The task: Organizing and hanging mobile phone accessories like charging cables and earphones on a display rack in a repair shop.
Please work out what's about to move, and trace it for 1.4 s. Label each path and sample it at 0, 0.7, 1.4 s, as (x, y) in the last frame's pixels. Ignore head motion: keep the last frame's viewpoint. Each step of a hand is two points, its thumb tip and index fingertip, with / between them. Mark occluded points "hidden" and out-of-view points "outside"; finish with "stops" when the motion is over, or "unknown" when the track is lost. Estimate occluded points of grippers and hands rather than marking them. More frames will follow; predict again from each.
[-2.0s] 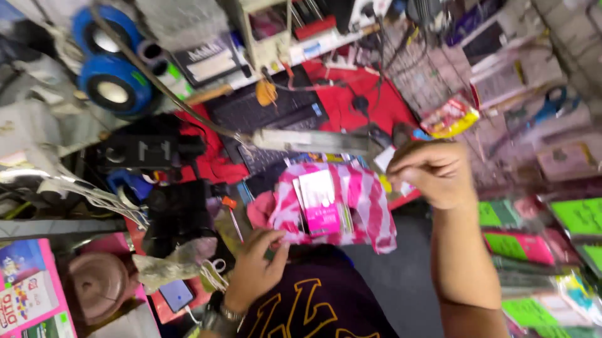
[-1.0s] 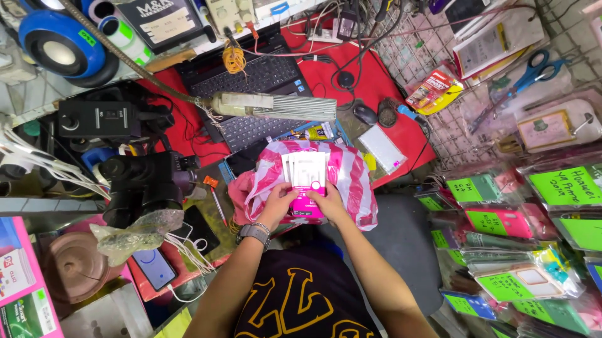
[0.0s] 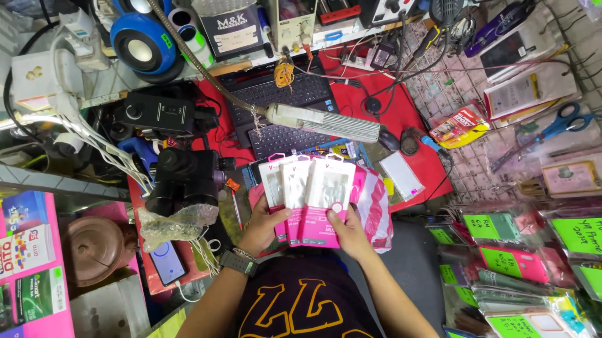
pink and white box of white earphones: (326, 204) (315, 158) (300, 155)
pink and white box of white earphones: (298, 201) (254, 171) (248, 170)
pink and white box of white earphones: (277, 199) (220, 173) (206, 175)
left hand: (297, 212)/(286, 189) (248, 192)/(231, 157) (232, 192)/(213, 156)
right hand: (328, 213)/(325, 203) (313, 189)/(315, 168) (308, 182)/(302, 167)

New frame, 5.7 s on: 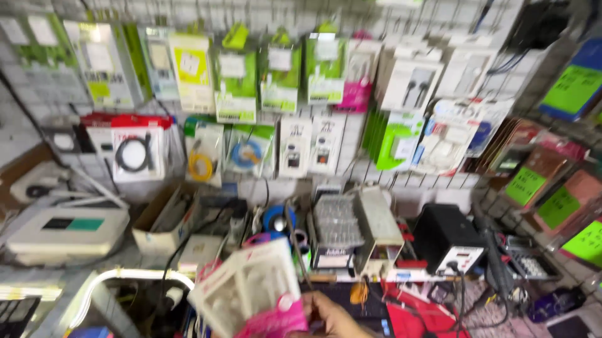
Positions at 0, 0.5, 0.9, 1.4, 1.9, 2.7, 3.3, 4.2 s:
pink and white box of white earphones: (268, 293) (335, 296) (342, 304) outside outside outside outside outside
pink and white box of white earphones: (224, 305) (286, 307) (297, 316) (298, 325) (292, 288) (310, 285) (308, 285) (298, 285)
left hand: (262, 330)/(227, 298) (303, 328)/(295, 294) outside/(301, 304) outside/(275, 293) (306, 325)/(305, 300) (312, 316)/(323, 302) (312, 313)/(322, 306) (310, 308)/(313, 294)
right hand: (294, 336)/(294, 307) outside/(339, 323) outside/(348, 324) outside outside outside outside outside

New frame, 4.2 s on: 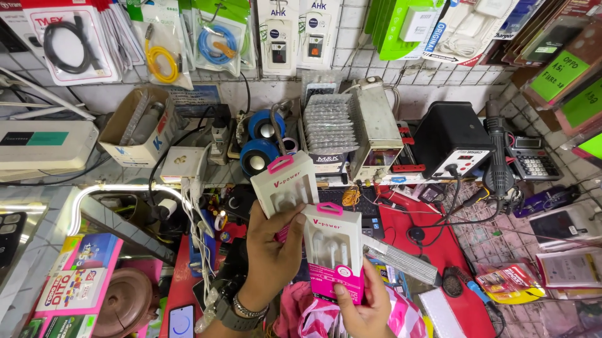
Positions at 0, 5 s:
pink and white box of white earphones: (334, 255) outside
pink and white box of white earphones: (287, 197) (278, 238)
left hand: (300, 219)/(303, 205) (278, 259)/(259, 267)
right hand: (338, 287)/(363, 258) (308, 223)/(310, 182)

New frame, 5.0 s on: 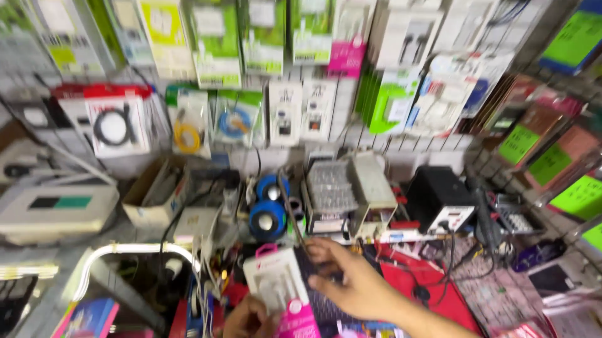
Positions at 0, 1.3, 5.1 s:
pink and white box of white earphones: (281, 296) (361, 306) (347, 58)
left hand: (282, 318)/(263, 327) outside/(339, 326) (274, 334)/(271, 327)
right hand: (311, 279)/(312, 238) (372, 334)/(383, 325) (375, 141)/(383, 137)

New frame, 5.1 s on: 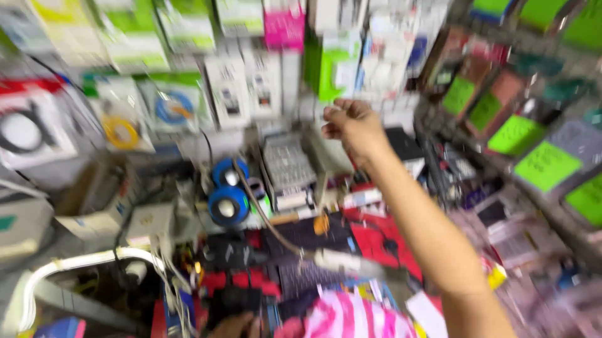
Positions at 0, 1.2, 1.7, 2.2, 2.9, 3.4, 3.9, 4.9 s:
pink and white striped plastic bag: (357, 317) (361, 329) (366, 327) (370, 335) (380, 329) (380, 329) (364, 332) (361, 332)
pink and white box of black earphones: hidden hidden hidden hidden outside (312, 315) outside outside
pink and white box of black earphones: hidden hidden hidden hidden outside (291, 302) outside outside
left hand: (256, 319)/(252, 313) outside/(321, 316) (339, 336)/(334, 307) outside/(349, 316) (335, 324)/(345, 332) (295, 294)/(303, 296) outside outside
right hand: (327, 111)/(336, 104) outside/(404, 310) (368, 326)/(385, 321) (374, 328)/(383, 300) outside/(355, 336) outside outside outside

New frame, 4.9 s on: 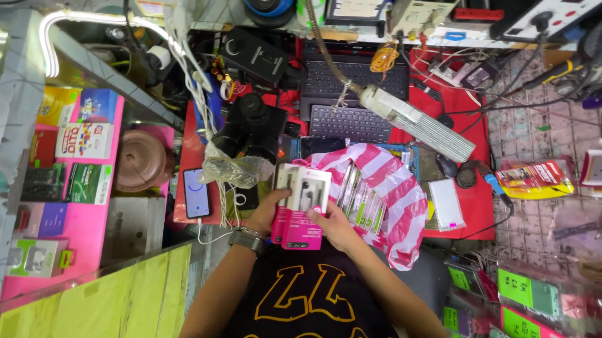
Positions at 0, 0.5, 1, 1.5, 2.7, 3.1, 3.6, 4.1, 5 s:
pink and white box of black earphones: (307, 209) (374, 203) (359, 202) (373, 212) (359, 232) (352, 236) (356, 229) (355, 221) (360, 182)
pink and white box of black earphones: (284, 204) (315, 192) (315, 201) (319, 207) (330, 210) (341, 218) (327, 213) (322, 210) (304, 161)
left hand: (293, 193)/(301, 196) (308, 175)/(315, 178) (319, 192)/(320, 188) (319, 221)/(327, 199) (321, 214)/(325, 203) (310, 222)/(338, 217) (323, 225)/(339, 199) (339, 205)/(328, 200) (279, 157)/(290, 127)
right hand: (305, 210)/(306, 202) (379, 204)/(379, 200) (357, 201)/(359, 195) (355, 219)/(357, 199) (355, 239)/(360, 223) (356, 252)/(357, 226) (354, 243)/(354, 229) (350, 229)/(351, 213) (347, 208)/(382, 148)

